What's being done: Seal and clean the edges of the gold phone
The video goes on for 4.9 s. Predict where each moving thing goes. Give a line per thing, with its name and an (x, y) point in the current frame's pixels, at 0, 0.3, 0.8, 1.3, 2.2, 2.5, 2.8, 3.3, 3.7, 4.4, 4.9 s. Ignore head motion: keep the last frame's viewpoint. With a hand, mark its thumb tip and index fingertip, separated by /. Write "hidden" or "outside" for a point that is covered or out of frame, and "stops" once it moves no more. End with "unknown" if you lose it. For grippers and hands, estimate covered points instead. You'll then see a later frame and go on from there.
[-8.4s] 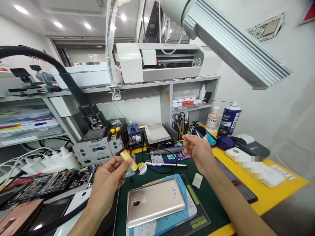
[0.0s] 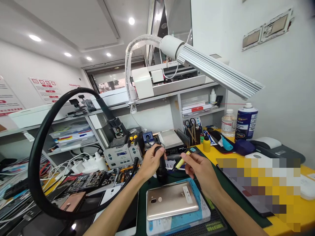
black UV flashlight: (161, 165) (166, 169) (163, 168) (159, 167) stops
black glue syringe with yellow label: (183, 161) (182, 162) (184, 160) (184, 161) (183, 168) (183, 170) (181, 170) (172, 178) (171, 181) (172, 177) (171, 177)
left hand: (163, 147)/(166, 154) (175, 160)/(172, 164) (169, 156)/(162, 161) (164, 160)/(159, 162) (150, 170)/(152, 165) (149, 171)/(151, 167) (145, 174)/(148, 170) (149, 210)/(152, 186) (151, 216)/(153, 189) stops
right hand: (182, 153)/(183, 164) (181, 154)/(183, 165) (183, 152)/(185, 162) (182, 154)/(183, 162) (185, 160)/(180, 163) (187, 162)/(179, 164) (182, 164)/(178, 167) (171, 176)/(170, 179) (168, 181)/(168, 183) (170, 175)/(170, 176) (169, 179)/(169, 179)

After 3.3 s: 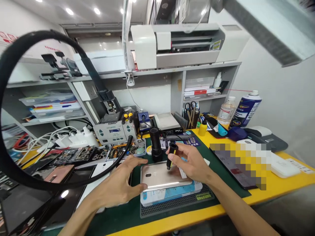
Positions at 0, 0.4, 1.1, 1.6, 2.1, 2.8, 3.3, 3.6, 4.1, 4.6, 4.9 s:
black glue syringe with yellow label: (171, 155) (169, 159) (170, 154) (169, 155) (166, 158) (169, 155) (167, 157) (171, 154) (168, 156) (179, 145) (186, 139)
left hand: (144, 183)/(148, 162) (145, 188)/(148, 165) (145, 189)/(147, 166) (146, 188)/(147, 164) (146, 187)/(147, 165) (147, 189)/(147, 165) (146, 189)/(147, 165) (147, 189)/(147, 165) (147, 189)/(147, 165) (146, 190)/(147, 165) (144, 174)/(144, 158)
right hand: (170, 154)/(168, 156) (167, 158)/(166, 160) (169, 153)/(168, 154) (167, 156)/(167, 157) (164, 161)/(163, 160) (167, 155)/(167, 156) (165, 159)/(164, 159) (168, 153)/(168, 154) (166, 158)/(166, 159) (178, 139)/(176, 143) (186, 133)/(184, 135)

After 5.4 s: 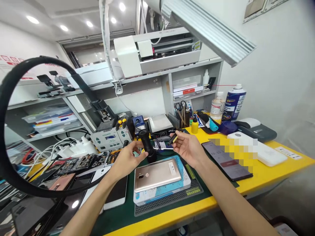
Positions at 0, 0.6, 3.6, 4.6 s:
black UV flashlight: (148, 146) (147, 145) (154, 155) (153, 155)
left hand: (148, 151)/(147, 146) (154, 151)/(149, 151) (146, 159)/(147, 155) (132, 160)/(129, 159)

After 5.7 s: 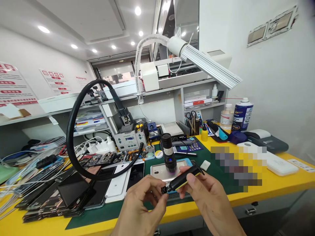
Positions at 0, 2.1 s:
black glue syringe with yellow label: (184, 178) (183, 189)
left hand: (166, 193)/(167, 189) (166, 194)/(166, 206)
right hand: (189, 173)/(180, 167) (189, 185)/(180, 181)

